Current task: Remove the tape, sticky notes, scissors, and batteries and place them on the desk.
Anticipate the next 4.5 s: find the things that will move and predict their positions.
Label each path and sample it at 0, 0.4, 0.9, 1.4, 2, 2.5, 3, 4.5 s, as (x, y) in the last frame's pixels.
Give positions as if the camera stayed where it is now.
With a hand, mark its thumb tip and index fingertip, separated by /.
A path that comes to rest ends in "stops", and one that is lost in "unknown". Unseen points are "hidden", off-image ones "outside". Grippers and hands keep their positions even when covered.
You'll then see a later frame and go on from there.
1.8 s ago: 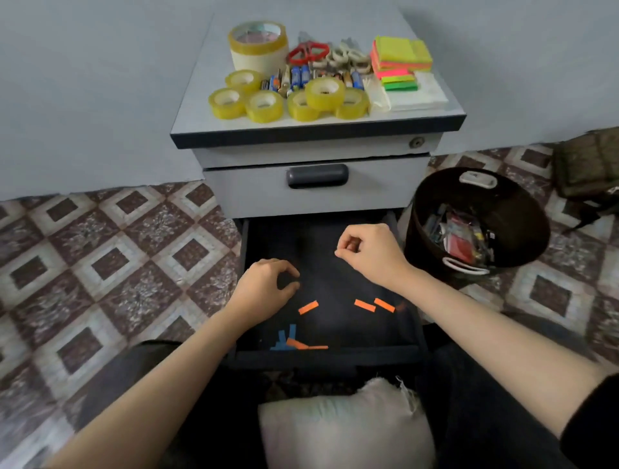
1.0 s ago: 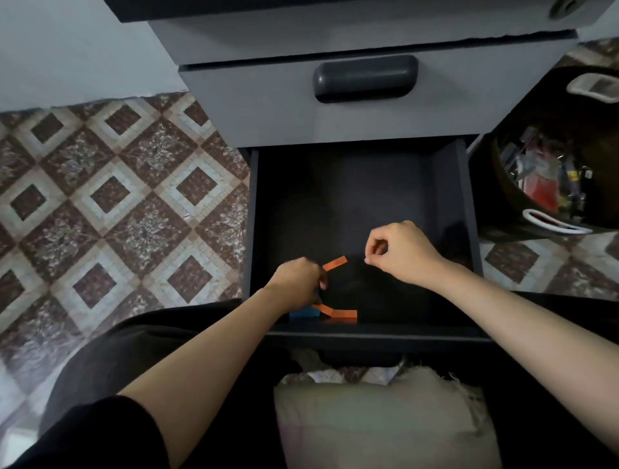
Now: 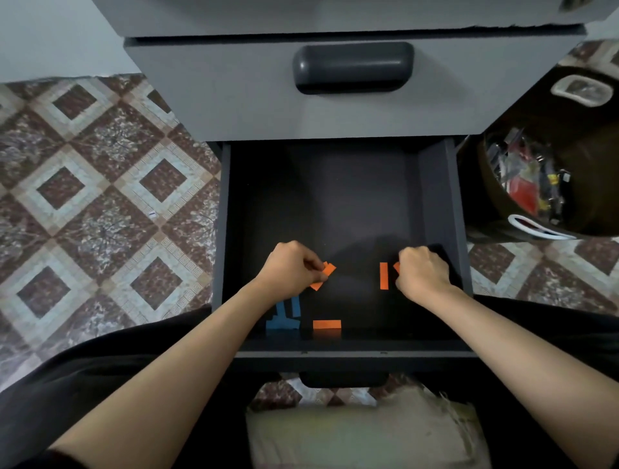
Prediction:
orange sticky note strips: (323, 275) (325, 267) (320, 269) (320, 277) (325, 324) (332, 324) (334, 310) (345, 251)
left hand: (324, 271)/(324, 267) (325, 262)/(325, 262) (318, 267)/(315, 266) (313, 275)/(312, 260) (331, 320)/(336, 307) (329, 313)/(330, 315) (337, 304)/(338, 302) (340, 250)/(342, 237)
right hand: (410, 272)/(406, 271) (406, 275)/(408, 276) (389, 270)/(389, 271) (379, 279)/(389, 269) (384, 276)/(381, 269) (379, 276)/(377, 272) (373, 278)/(370, 272) (350, 253)/(350, 241)

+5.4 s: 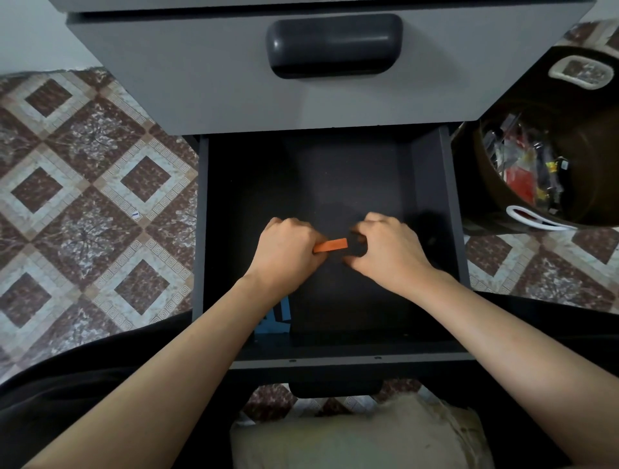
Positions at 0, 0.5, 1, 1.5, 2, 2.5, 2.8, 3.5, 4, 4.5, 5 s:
orange sticky note strips: (331, 246) (330, 248) (335, 241) (326, 225) (344, 220) (427, 121) outside outside outside outside outside
left hand: (332, 238)/(323, 244) (327, 236)/(320, 246) (334, 240)/(332, 235) (325, 231)/(322, 207) (337, 228)/(339, 204) (405, 139)/(413, 92) outside outside outside (315, 80)/(323, 70) (257, 286)/(256, 283)
right hand: (338, 248)/(345, 225) (341, 250)/(341, 240) (342, 243)/(337, 238) (334, 232)/(334, 223) (356, 229)/(351, 217) (477, 137)/(464, 112) outside outside outside (533, 7)/(533, 13) (345, 249)/(339, 255)

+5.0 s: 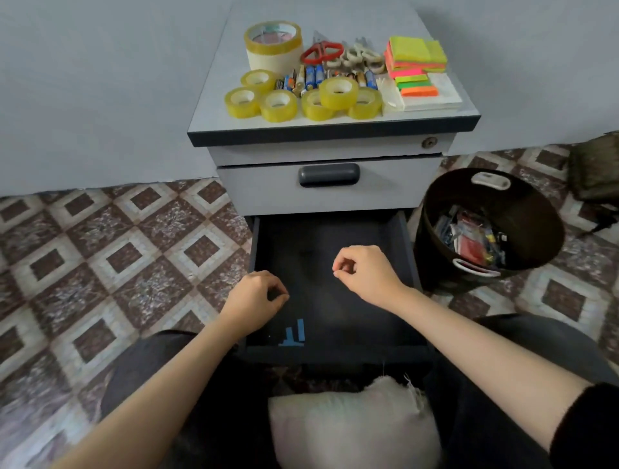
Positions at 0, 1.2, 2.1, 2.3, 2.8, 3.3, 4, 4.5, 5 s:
blue sticky note strips: (292, 337) (296, 344) (291, 346) (291, 346) (296, 348) (306, 313) (330, 292) (332, 286) (339, 287)
left hand: (286, 292)/(285, 292) (301, 328)/(302, 322) (294, 333)/(296, 328) (295, 338)/(295, 331) (292, 332)/(292, 332) (308, 311)/(309, 308) (330, 290)/(328, 287) (331, 287)/(326, 281) (331, 292)/(326, 276)
right hand: (336, 270)/(333, 273) (336, 293)/(336, 297) (345, 287)/(344, 285) (345, 289)/(345, 288) (345, 292)/(344, 291) (347, 295)/(344, 291) (334, 290)/(330, 289) (331, 285)/(329, 284) (338, 286)/(333, 281)

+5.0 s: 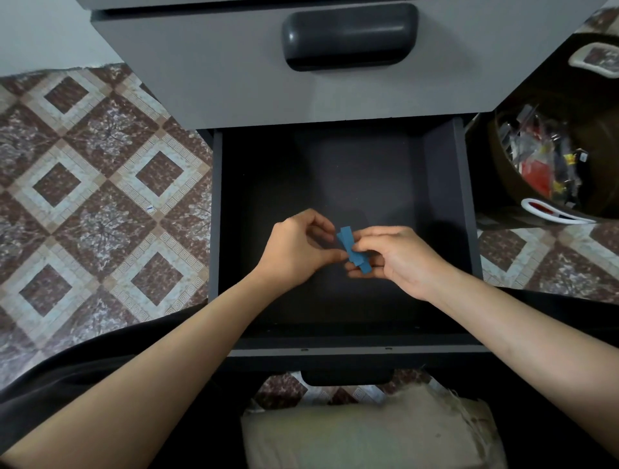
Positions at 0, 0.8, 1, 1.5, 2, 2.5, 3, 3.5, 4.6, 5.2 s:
blue sticky note strips: (353, 250) (344, 254) (339, 246) (337, 252) (339, 246) (337, 240) (342, 214) (520, 82) outside outside
left hand: (341, 256)/(333, 231) (341, 254)/(341, 244) (334, 241)/(337, 227) (336, 243)/(338, 235) (341, 250)/(342, 239) (336, 243)/(340, 231) (338, 219)/(341, 198) (510, 92)/(504, 44) outside outside
right hand: (352, 245)/(343, 237) (347, 255)/(343, 248) (350, 252)/(357, 234) (350, 258)/(350, 249) (351, 255)/(349, 245) (352, 245)/(347, 239) (367, 220)/(357, 215) (565, 114)/(550, 103) outside outside

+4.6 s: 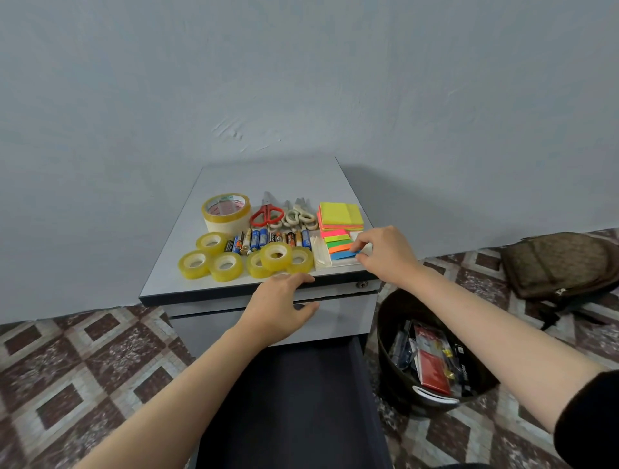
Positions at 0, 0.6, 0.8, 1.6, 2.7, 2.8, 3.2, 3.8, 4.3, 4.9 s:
gray drawer with black interior: (288, 416) (288, 416) (288, 416) (288, 416) (292, 403) (291, 390) (290, 362) (289, 359) stops
gray drawer with cardboard compartments: (314, 317) (314, 317) (314, 317) (314, 317) (314, 317) (314, 317) (314, 317) (314, 317) (273, 317) (275, 328)
left hand: (320, 297)/(315, 270) (317, 299)/(314, 273) (316, 298)/(314, 274) (273, 434)/(276, 445) outside (265, 442)/(267, 450) (268, 365)/(268, 378) (259, 325)/(268, 329) (261, 318)/(264, 324) (260, 322)/(263, 333)
right hand: (359, 251)/(351, 250) (356, 250)/(352, 242) (356, 249)/(353, 240) (330, 374)/(331, 389) (324, 457)/(323, 462) (319, 434)/(322, 435) (301, 364)/(306, 381) (297, 357)/(298, 372) (297, 350)/(300, 372) (289, 308)/(283, 328)

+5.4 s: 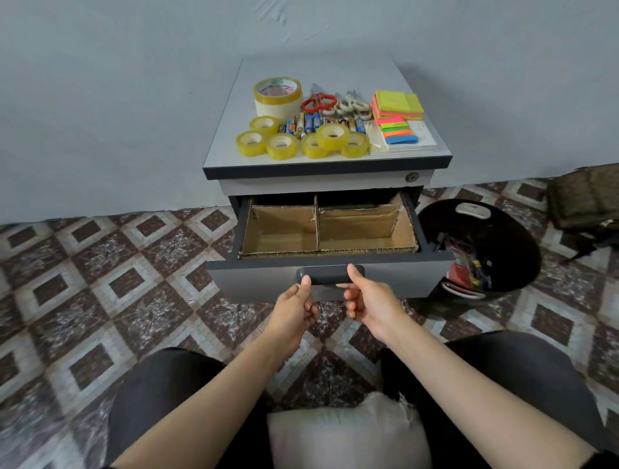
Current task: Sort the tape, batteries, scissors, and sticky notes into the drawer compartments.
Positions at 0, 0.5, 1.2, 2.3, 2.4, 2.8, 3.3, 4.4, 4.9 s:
gray drawer with cardboard compartments: (327, 242) (329, 243) (330, 256) (329, 274) stops
small yellow tape roll: (333, 135) (333, 135) (333, 135) (333, 135) (333, 135) (333, 135) (333, 135) (385, 228) (377, 256)
small yellow tape roll: (251, 143) (251, 143) (251, 143) (251, 143) (251, 143) (251, 143) (251, 143) (260, 189) (326, 235)
left hand: (307, 278)/(308, 296) (314, 280)/(292, 243) (324, 324)/(299, 292) (323, 314)/(304, 269) (316, 283)/(298, 244) (292, 200)/(271, 159) (268, 196)/(257, 172) (273, 197)/(257, 161) (339, 244)/(329, 212)
right hand: (345, 268)/(336, 287) (319, 292)/(337, 239) (334, 340)/(337, 283) (332, 292)/(340, 266) (339, 269)/(344, 246) (353, 188)/(360, 170) (315, 137)/(356, 133) (374, 233)/(390, 209) (391, 259)/(388, 256)

